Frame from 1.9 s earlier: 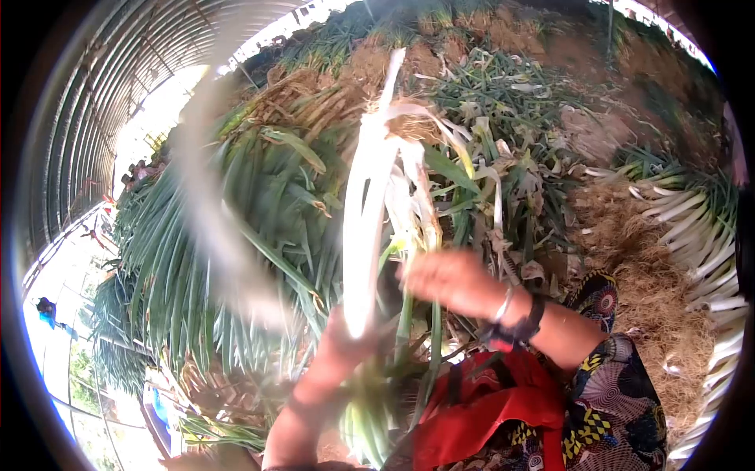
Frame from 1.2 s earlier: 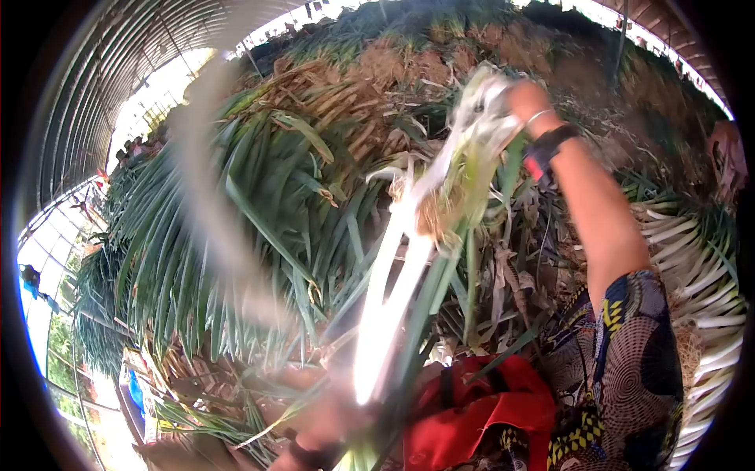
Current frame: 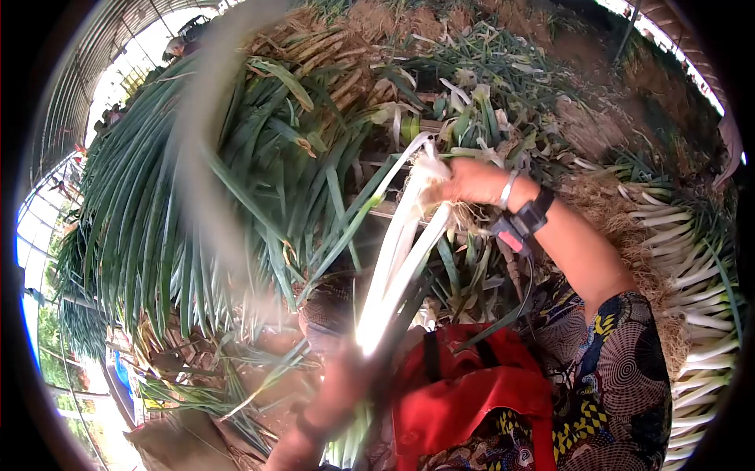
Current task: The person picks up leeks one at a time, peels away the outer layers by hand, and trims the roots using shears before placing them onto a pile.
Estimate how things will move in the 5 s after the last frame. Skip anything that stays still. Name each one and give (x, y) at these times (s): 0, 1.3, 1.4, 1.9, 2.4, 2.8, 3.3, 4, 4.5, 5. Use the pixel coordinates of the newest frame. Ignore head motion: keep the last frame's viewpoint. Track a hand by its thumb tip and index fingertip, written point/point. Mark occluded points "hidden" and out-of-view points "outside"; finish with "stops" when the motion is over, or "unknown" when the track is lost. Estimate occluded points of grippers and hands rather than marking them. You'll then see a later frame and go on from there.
bunch of leeks: (372, 336) (356, 325) (361, 326) (380, 331) (375, 340) (396, 325) (509, 85) (554, 243) (685, 188) (702, 231)
outer leek skins: (460, 206) (502, 99) hidden hidden hidden hidden hidden hidden hidden hidden
left hand: (387, 361)/(371, 330) (377, 345)/(359, 323) (380, 346)/(362, 324) (386, 358)/(370, 329) (400, 361)/(384, 330) (411, 348)/(401, 315) (306, 322)/(294, 303) (351, 318)/(345, 312) (372, 303)/(366, 292) (386, 294)/(379, 282)
right hand: (433, 191)/(431, 188) (486, 51)/(477, 50) (433, 133)/(436, 133) (430, 208)/(440, 201) (497, 138)/(500, 134) (439, 278)/(414, 257) (622, 67)/(615, 44) (563, 307)/(560, 297) (676, 217)/(673, 214) (676, 250)/(679, 243)

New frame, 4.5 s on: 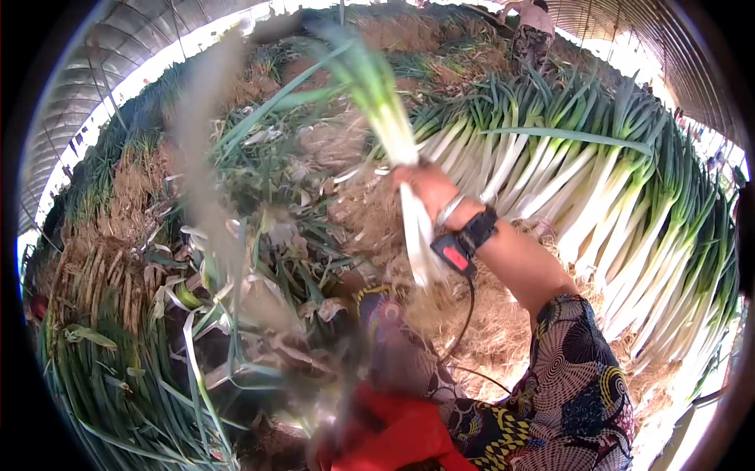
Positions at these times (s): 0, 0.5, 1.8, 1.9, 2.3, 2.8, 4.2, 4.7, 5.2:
bunch of leeks: (393, 132) (479, 122) (434, 145) (434, 145) hidden hidden hidden hidden hidden
handful of loose leek leaves and peelings: hidden hidden hidden hidden (225, 290) (225, 290) (207, 258) (229, 361) (204, 252)
left hand: (265, 447)/(255, 443) (265, 435)/(254, 431) (276, 458)/(264, 454) (279, 462)/(267, 457) (283, 459)/(268, 454) (231, 435)/(226, 432) (221, 363)/(208, 361) (225, 366)/(208, 356) (237, 414)/(226, 403)
right hand: (393, 178)/(396, 172) (464, 168)/(464, 157) (416, 192)/(417, 182) (423, 185)/(424, 174) (309, 283)/(309, 275) (275, 350)/(277, 347) (219, 266)/(224, 244) (293, 370)/(295, 365) (254, 210)/(259, 205)

